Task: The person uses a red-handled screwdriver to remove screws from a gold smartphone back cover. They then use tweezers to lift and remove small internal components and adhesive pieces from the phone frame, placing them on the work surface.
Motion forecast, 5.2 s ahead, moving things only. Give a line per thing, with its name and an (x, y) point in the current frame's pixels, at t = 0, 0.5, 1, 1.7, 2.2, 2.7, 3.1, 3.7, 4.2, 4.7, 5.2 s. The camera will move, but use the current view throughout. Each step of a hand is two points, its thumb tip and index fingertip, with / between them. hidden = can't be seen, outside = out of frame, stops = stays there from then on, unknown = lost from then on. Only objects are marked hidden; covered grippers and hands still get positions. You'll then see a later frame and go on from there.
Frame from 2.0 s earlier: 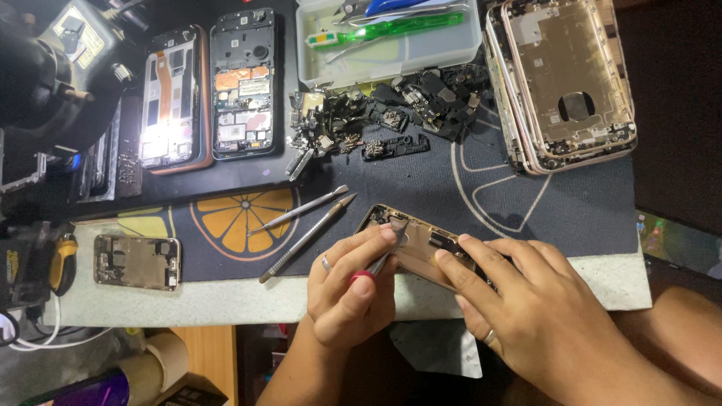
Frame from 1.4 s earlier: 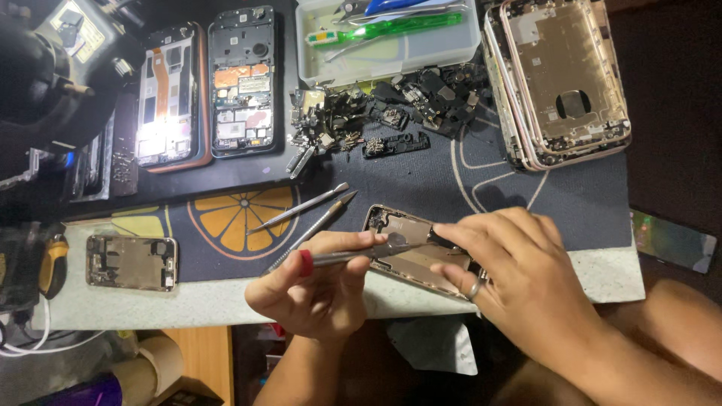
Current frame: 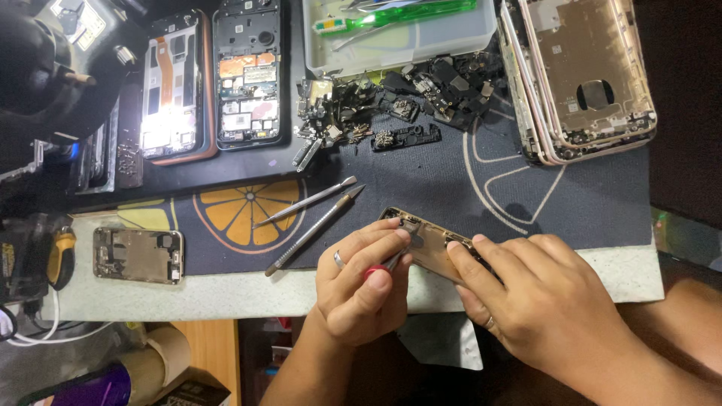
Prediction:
red-capped precision screwdriver: (389, 264) (392, 266) (398, 274) (397, 269) (406, 270) (400, 260) (402, 258) (404, 257) (402, 249) (400, 249) (396, 251)
left hand: (409, 251)/(387, 262) (410, 252)/(388, 267) (419, 257)/(402, 275) (409, 263)/(407, 270) (416, 269)/(417, 277) (431, 260)/(408, 270) (425, 260)/(406, 268) (411, 257)/(407, 264) (414, 249)/(403, 257) (410, 247)/(401, 252) (412, 242)/(396, 252)

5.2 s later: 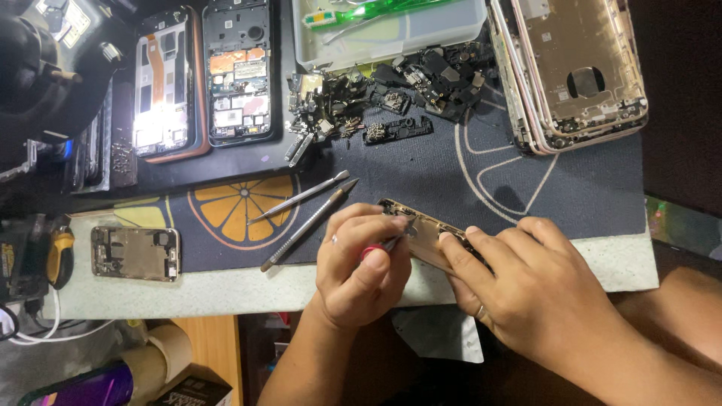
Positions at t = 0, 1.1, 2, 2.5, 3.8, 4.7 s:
red-capped precision screwdriver: (386, 245) (350, 252) (310, 250) (340, 225) (346, 221) (327, 186)
gold smartphone back cover: (433, 240) (426, 233) (393, 245) (397, 240) stops
left hand: (404, 236)/(383, 246) (376, 251)/(294, 265) (347, 236)/(275, 261) (364, 221)/(304, 226) (368, 217)/(318, 225) (339, 184)/(294, 168)
right hand: (460, 281)/(451, 237) (444, 262)/(446, 213) (389, 167)/(388, 146) (418, 248)/(410, 201) (422, 241)/(409, 210) (422, 210)/(409, 199)

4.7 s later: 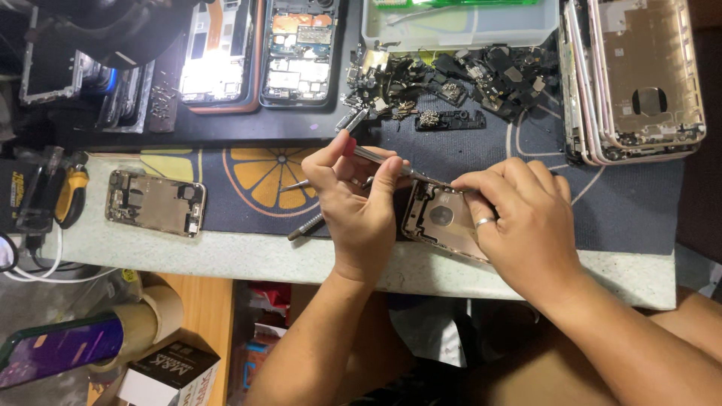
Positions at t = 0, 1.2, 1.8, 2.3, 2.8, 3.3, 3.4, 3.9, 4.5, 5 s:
red-capped precision screwdriver: (380, 160) (387, 164) (385, 164) (382, 165) (396, 191) (391, 186) (390, 187) (395, 201) (406, 191) (404, 192)
gold smartphone back cover: (456, 222) (440, 221) (452, 224) (432, 219) (454, 231) (481, 226) stops
tiny dark phone component: hidden hidden hidden hidden hidden (480, 172) (479, 168) (422, 117) hidden hidden
left hand: (392, 161)/(350, 137) (392, 162)/(348, 141) (392, 164)/(348, 141) (390, 164)/(345, 142) (410, 187)/(378, 181) (407, 187)/(369, 177) (407, 188)/(366, 179) (423, 187)/(386, 183) (433, 190)/(398, 180) (434, 191)/(396, 178)
right hand: (468, 200)/(458, 187) (448, 196)/(460, 202) (451, 206)/(459, 193) (455, 197)/(458, 203) (441, 203)/(454, 198) (483, 183)/(488, 179) (485, 180)/(487, 172) (434, 128)/(436, 105) (399, 120)/(395, 61) (400, 127)/(396, 64)

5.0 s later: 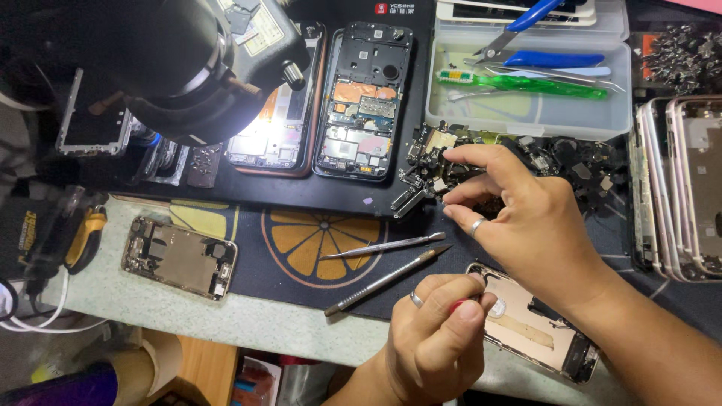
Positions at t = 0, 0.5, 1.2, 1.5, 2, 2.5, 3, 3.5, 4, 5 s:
red-capped precision screwdriver: (465, 303) (462, 303) (462, 299) (459, 297) (454, 293) (434, 263) (432, 297) (447, 292) (447, 292) (424, 289)
gold smartphone back cover: (530, 323) (530, 323) (514, 325) (508, 319) (500, 315) (514, 329) (519, 327) (517, 326) (516, 324) (522, 325)
left hand: (490, 296)/(469, 303) (484, 293)/(469, 299) (472, 297)/(443, 299) (471, 293)/(441, 299) (462, 292)/(420, 287) (435, 260)/(384, 229) (441, 307)/(380, 276) (449, 298)/(396, 268) (451, 300)/(397, 269) (429, 298)/(367, 263)
right hand: (451, 213)/(456, 154) (447, 203)/(429, 175) (515, 309)/(516, 279) (518, 297)/(508, 277) (512, 303)/(508, 282) (546, 319)/(524, 287) (567, 351)/(545, 314) (523, 323)/(534, 301) (527, 325)/(533, 303) (542, 326)/(540, 304)

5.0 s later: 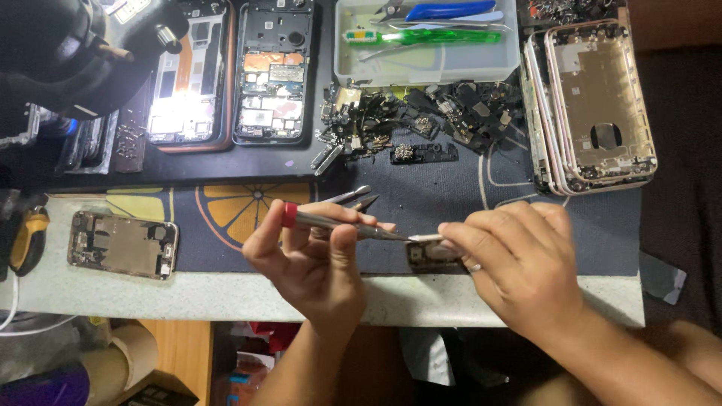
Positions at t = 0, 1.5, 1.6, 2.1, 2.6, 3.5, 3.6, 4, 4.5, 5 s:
red-capped precision screwdriver: (341, 226) (385, 179) (385, 184) (386, 187) (389, 195) (365, 183) (368, 203) (396, 248) stops
gold smartphone back cover: (444, 254) (458, 229) (455, 229) (449, 229) (448, 229) (457, 236) (457, 237) (467, 238) stops
left hand: (347, 234)/(284, 208) (411, 194)/(398, 167) (414, 204)/(401, 174) (426, 208)/(411, 183) (431, 212)/(410, 191) (403, 196)/(383, 177) (415, 212)/(390, 195) (446, 251)/(423, 238) (448, 251)/(428, 246) (447, 253)/(429, 249)
right hand: (459, 251)/(450, 228) (475, 228)/(478, 218) (472, 226)/(476, 218) (471, 228)/(470, 215) (469, 231)/(469, 217) (476, 242)/(476, 233) (471, 242)/(477, 235) (474, 252)/(476, 239) stops

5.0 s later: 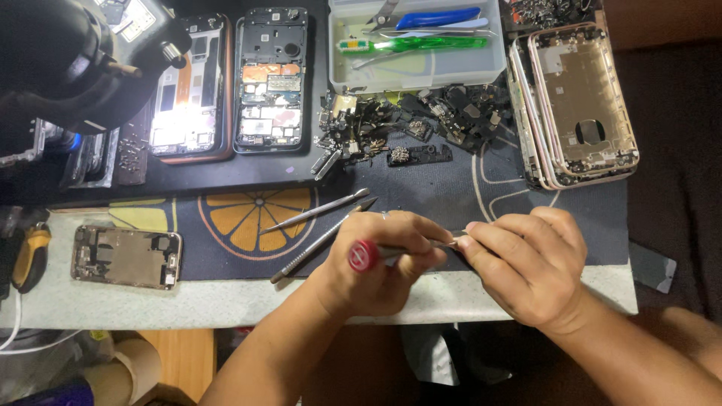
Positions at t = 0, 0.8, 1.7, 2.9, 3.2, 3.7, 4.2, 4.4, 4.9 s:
red-capped precision screwdriver: (391, 251) (392, 256) (391, 331) (398, 331) (397, 331) (410, 309) (426, 280) stops
gold smartphone back cover: (458, 238) (457, 236) (461, 271) (483, 268) (484, 269) (479, 271) stops
left hand: (438, 253)/(420, 250) (437, 253)/(423, 256) (426, 307)/(410, 288) (415, 311)/(376, 345) (416, 316)/(376, 343) (428, 304)/(406, 327) (433, 277)/(421, 296) (435, 277)/(420, 293) (439, 278)/(425, 300)
right hand: (467, 250)/(465, 237) (477, 245)/(467, 231) (459, 235)/(448, 230) (465, 235)/(452, 227) (464, 236)/(451, 228) (464, 238)/(453, 233) stops

